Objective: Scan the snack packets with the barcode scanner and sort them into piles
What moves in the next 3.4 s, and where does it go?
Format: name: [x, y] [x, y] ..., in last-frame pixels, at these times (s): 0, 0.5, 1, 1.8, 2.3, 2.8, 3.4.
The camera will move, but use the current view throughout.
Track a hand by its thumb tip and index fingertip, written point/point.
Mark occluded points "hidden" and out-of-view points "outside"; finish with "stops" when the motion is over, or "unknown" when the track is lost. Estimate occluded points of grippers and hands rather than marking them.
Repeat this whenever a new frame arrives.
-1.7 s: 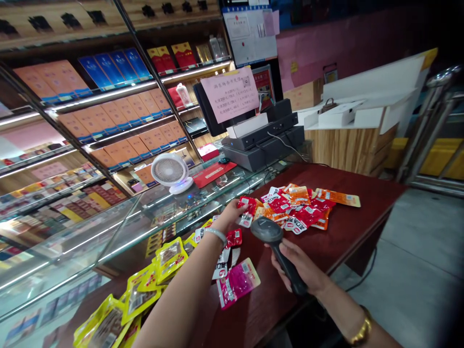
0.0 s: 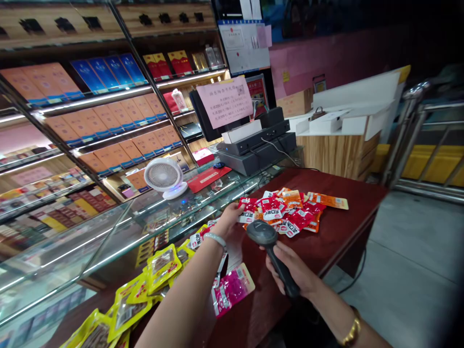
gray handheld barcode scanner: [269, 245] [270, 244] [274, 266] [295, 277] [299, 260] [265, 255] [242, 245]
red and white snack packet: [248, 209] [276, 205] [276, 205] [276, 205] hidden hidden hidden
magenta snack packet: [233, 289] [233, 289] [237, 286] [253, 247] [267, 209] stops
left hand: [249, 204]/[247, 207] [251, 223]/[248, 220] [239, 291]/[231, 271] [249, 244]/[247, 235] [267, 211]/[263, 203] [217, 231]/[216, 225] [215, 240]/[207, 233]
right hand: [273, 245]/[263, 248] [274, 246]/[265, 249] [277, 270]/[275, 276] [299, 281]/[293, 290] [305, 264]/[293, 266] [269, 256]/[259, 259] [243, 244]/[239, 248]

